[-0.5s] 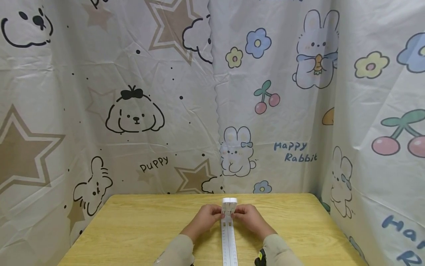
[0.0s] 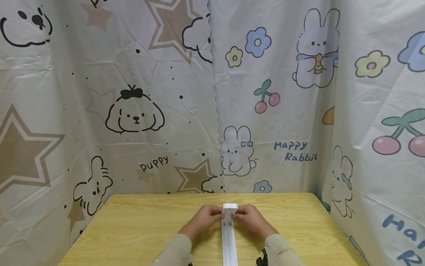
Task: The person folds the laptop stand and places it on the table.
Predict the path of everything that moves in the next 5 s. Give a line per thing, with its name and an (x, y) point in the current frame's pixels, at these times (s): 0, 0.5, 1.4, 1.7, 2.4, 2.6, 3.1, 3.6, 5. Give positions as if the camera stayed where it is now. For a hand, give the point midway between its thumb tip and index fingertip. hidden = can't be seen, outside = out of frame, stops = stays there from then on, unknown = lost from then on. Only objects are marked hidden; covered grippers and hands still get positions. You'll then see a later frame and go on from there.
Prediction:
left hand: (225, 212) (225, 213) (225, 217) (225, 220) (225, 222) stops
right hand: (230, 214) (229, 213) (229, 217) (229, 219) (230, 221) (230, 221) (229, 222) (229, 224) (229, 227)

